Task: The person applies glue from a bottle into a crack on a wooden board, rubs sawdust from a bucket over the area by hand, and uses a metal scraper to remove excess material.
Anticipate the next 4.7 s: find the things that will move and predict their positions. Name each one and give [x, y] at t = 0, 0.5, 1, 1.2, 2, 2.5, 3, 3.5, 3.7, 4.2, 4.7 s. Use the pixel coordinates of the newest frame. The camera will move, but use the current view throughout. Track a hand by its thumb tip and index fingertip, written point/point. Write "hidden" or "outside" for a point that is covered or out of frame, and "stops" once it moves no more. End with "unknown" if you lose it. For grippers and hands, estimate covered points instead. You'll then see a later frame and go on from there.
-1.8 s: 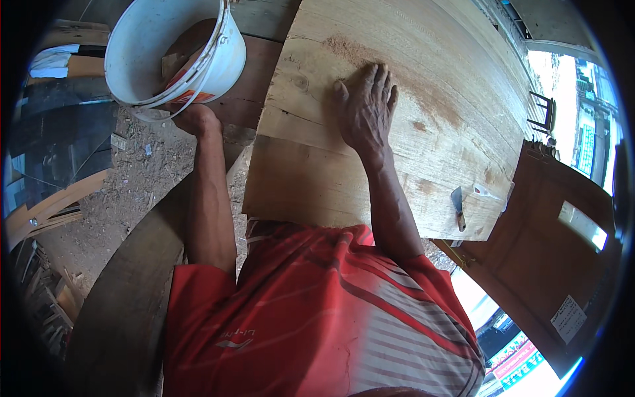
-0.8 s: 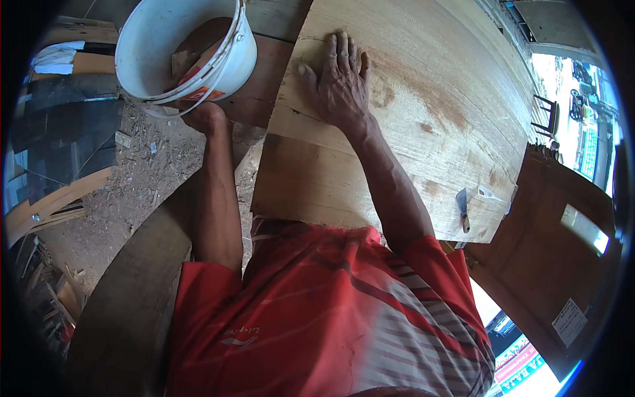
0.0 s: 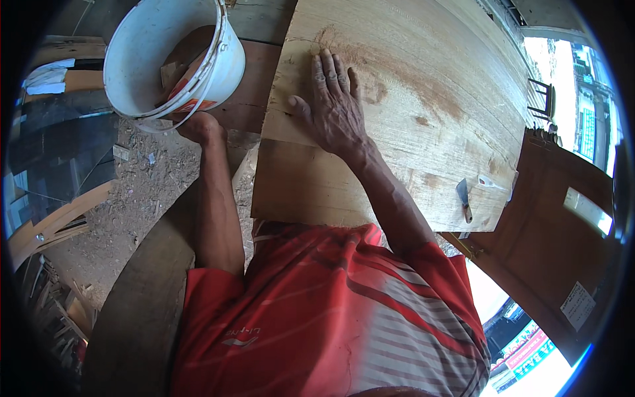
right hand: [297, 99]/[328, 57] [304, 94]/[337, 55] [340, 82]/[380, 58] unknown

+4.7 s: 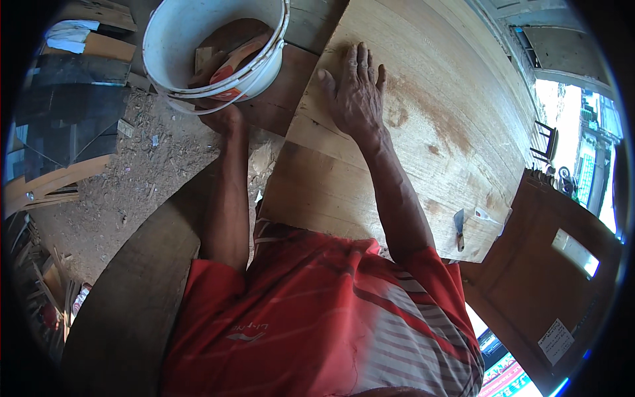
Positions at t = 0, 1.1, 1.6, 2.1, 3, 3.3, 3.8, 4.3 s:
left hand: [195, 86]/[212, 75] [197, 85]/[216, 72] [197, 86]/[214, 72] [207, 80]/[217, 74] [189, 85]/[212, 70] [200, 80]/[209, 73] [185, 93]/[188, 95] [189, 93]/[195, 93]
right hand: [320, 74]/[353, 47] [317, 70]/[343, 40] [309, 76]/[340, 43] [321, 87]/[342, 51] [311, 81]/[342, 50] [296, 64]/[333, 36] [315, 95]/[345, 66] [402, 172]/[415, 160]

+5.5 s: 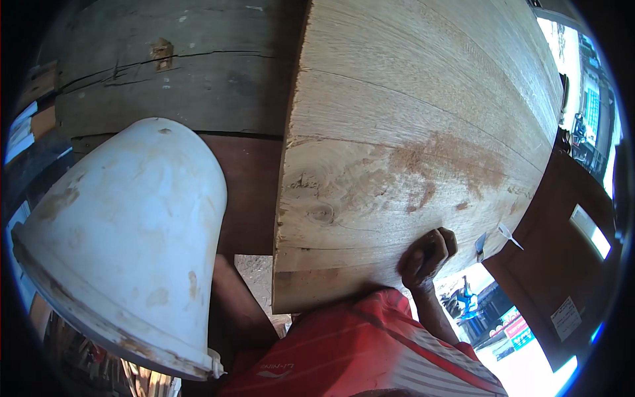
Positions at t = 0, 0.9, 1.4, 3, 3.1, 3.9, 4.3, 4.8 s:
metal scraper with wooden handle: [480, 246] [480, 246] [480, 246] [502, 215] [505, 211] [493, 179] [484, 175] [477, 176]
left hand: [160, 241]/[158, 232] [139, 234]/[138, 226] [135, 227]/[135, 216] [459, 203]/[456, 167] [459, 202]/[456, 166] [462, 197]/[460, 162] [463, 199]/[461, 162] [463, 214]/[461, 180]
right hand: [419, 252]/[434, 232] [406, 251]/[428, 235] [406, 245]/[431, 229] [499, 228]/[506, 214] [503, 222]/[508, 208] [499, 185]/[495, 171] [490, 183]/[485, 168] [480, 182]/[479, 167]

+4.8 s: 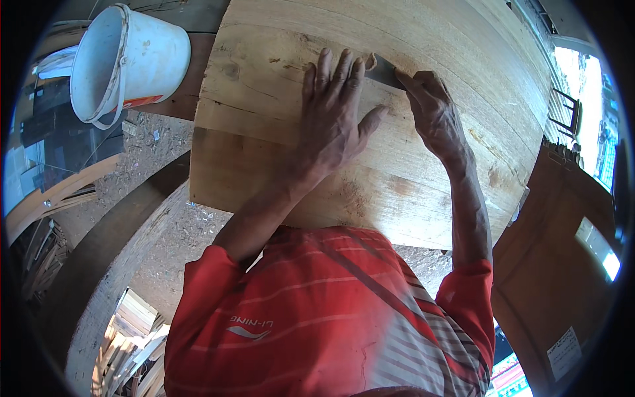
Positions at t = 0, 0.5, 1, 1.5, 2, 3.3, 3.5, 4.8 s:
metal scraper with wooden handle: [395, 77] [345, 38] [348, 34] [329, 60] [323, 69] [291, 59] [296, 53] [285, 53]
left hand: [381, 109]/[359, 63] [276, 98]/[258, 75] [281, 98]/[263, 75] [281, 98]/[266, 77] [236, 108]/[220, 85] unknown
right hand: [408, 92]/[399, 72] [360, 51]/[356, 32] [365, 50]/[361, 28] [337, 80]/[337, 57] [332, 89]/[338, 71] [286, 75]/[303, 64] [288, 76]/[308, 57] [283, 72]/[297, 57]

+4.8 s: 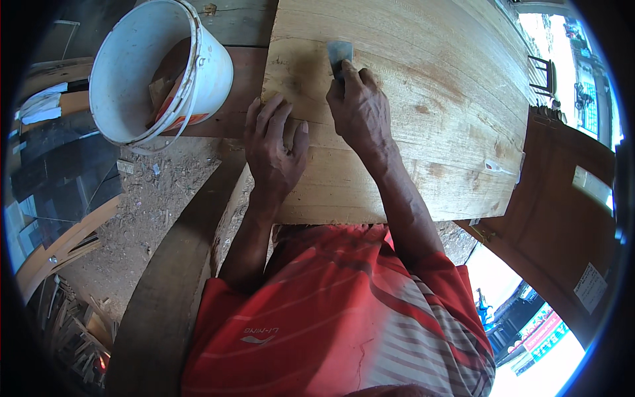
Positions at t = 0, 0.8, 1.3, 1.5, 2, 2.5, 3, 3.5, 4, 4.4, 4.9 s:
metal scraper with wooden handle: [341, 66] [339, 72] [343, 69] [341, 72] [341, 77] [394, 138] [441, 143] [444, 154] [439, 161] stops
left hand: [302, 126]/[289, 106] [303, 126]/[290, 105] [301, 124]/[290, 106] [303, 126]/[289, 106] [302, 126]/[291, 107] [291, 124]/[283, 107] [274, 118]/[261, 98] [269, 119]/[251, 99] [260, 122]/[242, 104] [253, 122]/[234, 105] [252, 123]/[233, 105]
right hand: [336, 85]/[345, 70] [331, 88]/[344, 75] [334, 86]/[348, 71] [333, 91]/[348, 73] [336, 96]/[347, 75] [400, 159]/[408, 136] [450, 157]/[452, 138] [447, 167]/[455, 150] [444, 171]/[455, 152] stops

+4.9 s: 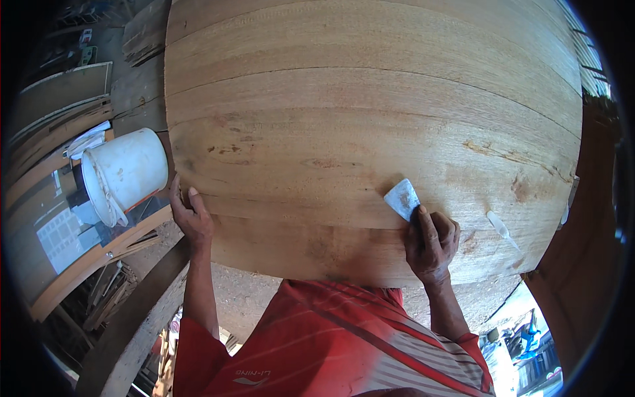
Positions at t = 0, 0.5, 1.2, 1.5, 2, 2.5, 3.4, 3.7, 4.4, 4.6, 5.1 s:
metal scraper with wooden handle: [412, 211] [416, 210] [427, 211] [423, 205] [422, 202] [422, 204] [419, 209] stops
left hand: [190, 191]/[178, 178] [194, 191]/[180, 179] [194, 196]/[180, 182] [182, 195]/[176, 180] [181, 195]/[176, 179] [165, 204]/[166, 191] [189, 197]/[180, 187] [187, 198]/[178, 188] [184, 199]/[175, 188] [187, 200]/[178, 190] [190, 198]/[180, 189]
right hand: [412, 226]/[422, 205] [418, 223]/[429, 204] [433, 216]/[440, 201] [430, 215]/[438, 198] [430, 215]/[436, 197] [426, 210]/[437, 195] [494, 210]/[520, 214] [491, 198]/[514, 199] [489, 199]/[507, 197] [492, 199]/[514, 198] [499, 197]/[511, 191]

